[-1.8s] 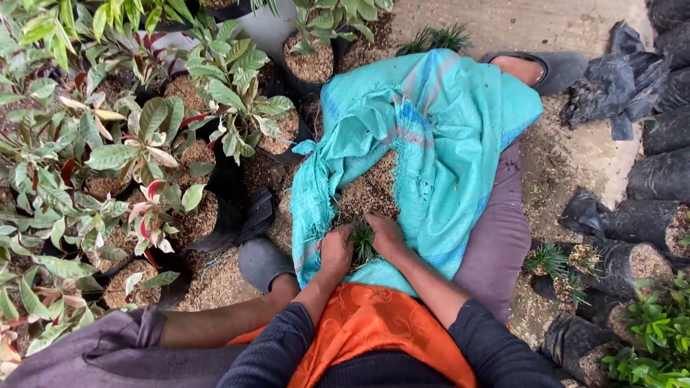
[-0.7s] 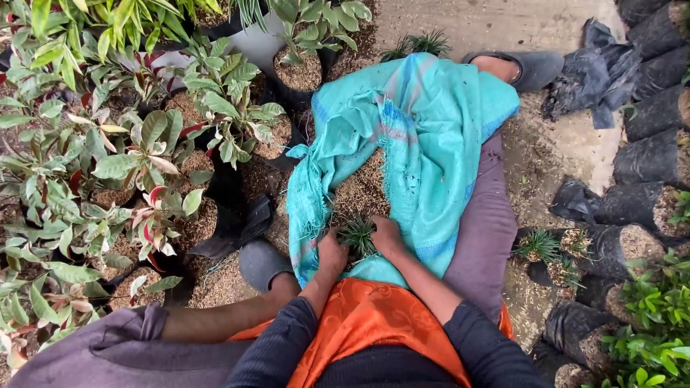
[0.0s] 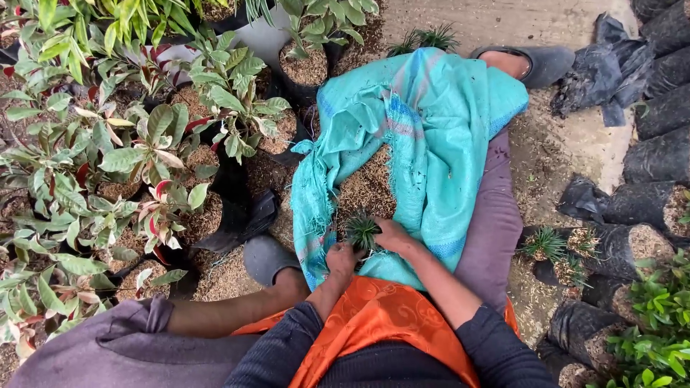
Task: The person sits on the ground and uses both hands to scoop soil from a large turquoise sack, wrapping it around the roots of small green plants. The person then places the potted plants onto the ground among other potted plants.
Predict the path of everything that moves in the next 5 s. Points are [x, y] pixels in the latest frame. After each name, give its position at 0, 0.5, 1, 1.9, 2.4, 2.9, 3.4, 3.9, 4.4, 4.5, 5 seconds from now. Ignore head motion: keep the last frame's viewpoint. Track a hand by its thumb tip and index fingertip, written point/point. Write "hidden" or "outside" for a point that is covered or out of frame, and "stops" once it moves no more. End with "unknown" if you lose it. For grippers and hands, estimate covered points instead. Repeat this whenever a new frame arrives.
small grassy plant in black polybag: [361, 232] [359, 229] [354, 229] [359, 229] [362, 229] [360, 219] [361, 219] [359, 217] [364, 203] stops
left hand: [351, 245]/[351, 245] [350, 244]/[348, 246] [359, 249]/[347, 250] [351, 238]/[351, 224] [355, 238]/[360, 226] [348, 224]/[356, 222] [369, 233]/[357, 228] [358, 224]/[352, 221] [358, 209]/[363, 203] [359, 207]/[364, 203] [357, 208]/[358, 198]
right hand: [370, 237]/[369, 216] [377, 232]/[374, 207] [364, 239]/[367, 213] [371, 216]/[374, 221] [374, 204]/[377, 217] [359, 187]/[352, 181] [360, 173]/[371, 159] [388, 219]/[398, 208] [385, 193]/[390, 180] [381, 188]/[387, 177] [373, 183]/[374, 170]

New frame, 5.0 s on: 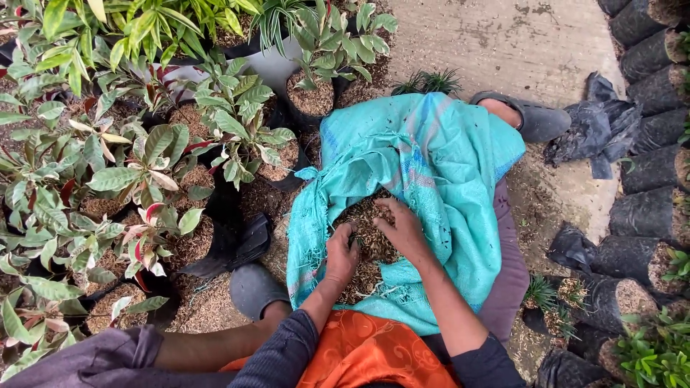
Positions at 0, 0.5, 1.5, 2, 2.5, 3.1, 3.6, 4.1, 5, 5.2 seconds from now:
small grassy plant in black polybag: [359, 235] [362, 233] [359, 230] [367, 231] [366, 231] [365, 230] [369, 231] [369, 229] [373, 219] [374, 223]
left hand: [355, 240]/[357, 231] [356, 241]/[361, 235] [353, 241]/[361, 234] [354, 241]/[360, 236] [354, 242]/[357, 240] [357, 240]/[364, 238] [361, 240]/[368, 237] [364, 238]/[369, 236] [373, 241]/[365, 231] [371, 242]/[363, 234]
right hand: [375, 218]/[376, 204] [367, 212]/[361, 198] [378, 212]/[374, 205] [387, 245]/[383, 224] [372, 225]/[371, 207] [365, 214]/[367, 201] [373, 222]/[374, 213] [373, 216]/[370, 204] [392, 225]/[394, 214] [395, 234]/[392, 227]

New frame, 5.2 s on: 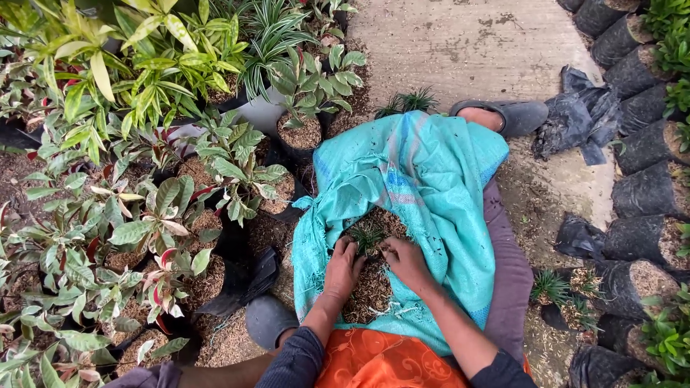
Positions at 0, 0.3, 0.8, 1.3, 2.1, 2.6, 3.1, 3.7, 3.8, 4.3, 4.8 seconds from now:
small grassy plant in black polybag: [365, 239] [366, 241] [370, 240] [366, 242] [358, 241] [364, 241] [360, 246] [357, 260] [356, 261] [361, 257] [359, 256]
left hand: [365, 258]/[356, 251] [363, 259]/[357, 256] [368, 259]/[362, 255] [364, 264]/[364, 260] [363, 263]/[365, 262] [365, 264]/[366, 263] [354, 258]/[340, 247] [364, 266]/[355, 240] [366, 267]/[359, 242] [356, 266]/[367, 258] [358, 270]/[369, 260]
right hand: [387, 247]/[384, 241] [383, 254]/[376, 244] [392, 252]/[390, 242] [377, 269]/[371, 254] [376, 246]/[369, 244] [373, 254]/[377, 226] [372, 251]/[376, 230] [369, 256]/[355, 244] [367, 257]/[353, 249] [380, 237]/[369, 225] [363, 246]/[354, 234]

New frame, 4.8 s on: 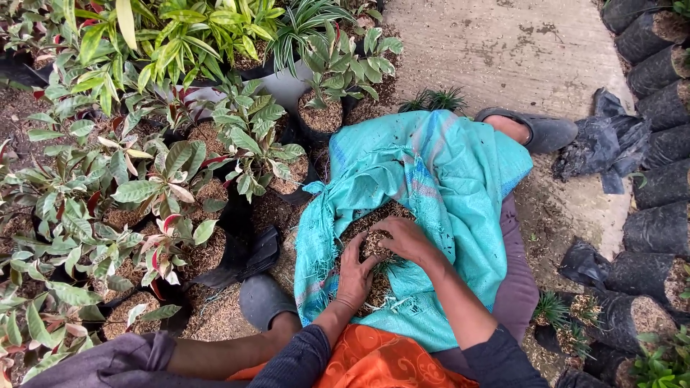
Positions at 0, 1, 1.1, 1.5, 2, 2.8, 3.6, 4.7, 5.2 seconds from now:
small grassy plant in black polybag: [375, 250] [375, 267] [374, 265] [378, 258] [381, 253] [384, 252] [379, 251] [386, 248] [384, 244]
left hand: [372, 264]/[385, 256] [363, 254]/[363, 253] [366, 254]/[365, 252] [369, 253]/[369, 243] [371, 250]/[370, 243] [372, 258]/[369, 259] [371, 253]/[371, 263] [388, 252]/[381, 242] [379, 247]/[374, 237]
right hand: [381, 241]/[373, 228] [376, 250]/[373, 243] [378, 250]/[376, 242] [386, 250]/[390, 240] [392, 241]/[386, 230] [398, 250]/[399, 235] [391, 260]/[396, 238] [395, 280]/[388, 267] [390, 262]/[382, 258]

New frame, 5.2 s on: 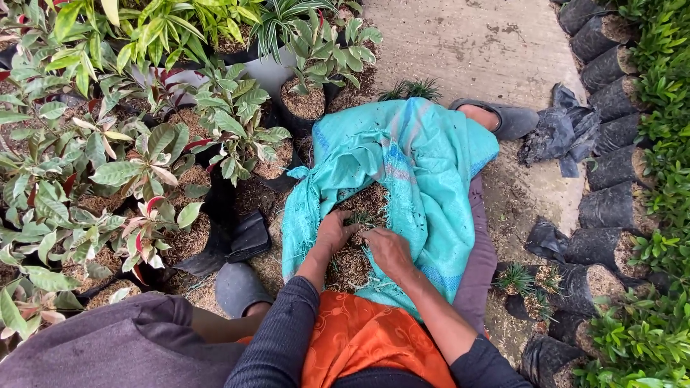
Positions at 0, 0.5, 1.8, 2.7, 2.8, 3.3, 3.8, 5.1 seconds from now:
small grassy plant in black polybag: [361, 224] [362, 225] [395, 229] hidden hidden hidden hidden [535, 255]
small grassy plant in black polybag: [395, 94] [395, 94] [395, 94] [395, 94] [395, 94] [393, 100] [389, 87] [355, 230]
left hand: [357, 228]/[352, 220] [364, 240]/[348, 214] [362, 229]/[365, 214] [366, 227]/[362, 210] [373, 237]/[369, 215] [376, 253]/[373, 233] [376, 252]/[374, 232] [346, 239]/[339, 225]
right hand: [367, 238]/[360, 235] [368, 235]/[380, 225] [403, 225]/[399, 203] [526, 201]/[528, 193] [499, 161]/[498, 151] [396, 103]/[404, 108] [397, 86]/[395, 79] [369, 241]/[363, 226]

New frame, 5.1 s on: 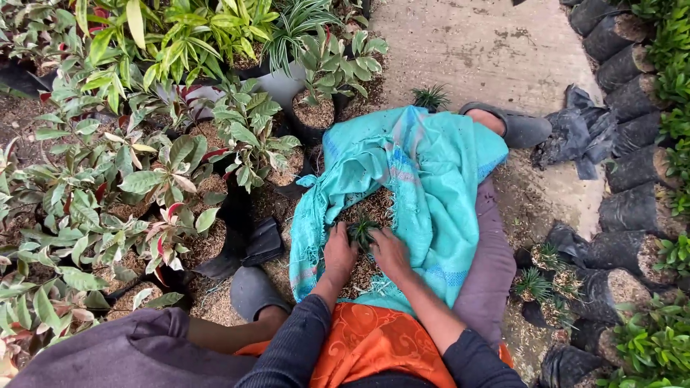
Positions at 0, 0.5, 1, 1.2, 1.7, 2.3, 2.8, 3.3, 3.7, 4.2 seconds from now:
left hand: [354, 242]/[348, 228] [350, 234]/[345, 230] [354, 236]/[360, 226] [352, 236]/[352, 228] [360, 235]/[366, 231] [350, 245]/[355, 233] [357, 255]/[353, 229] [356, 255]/[349, 252] [348, 246]/[344, 243] [349, 243]/[347, 239]

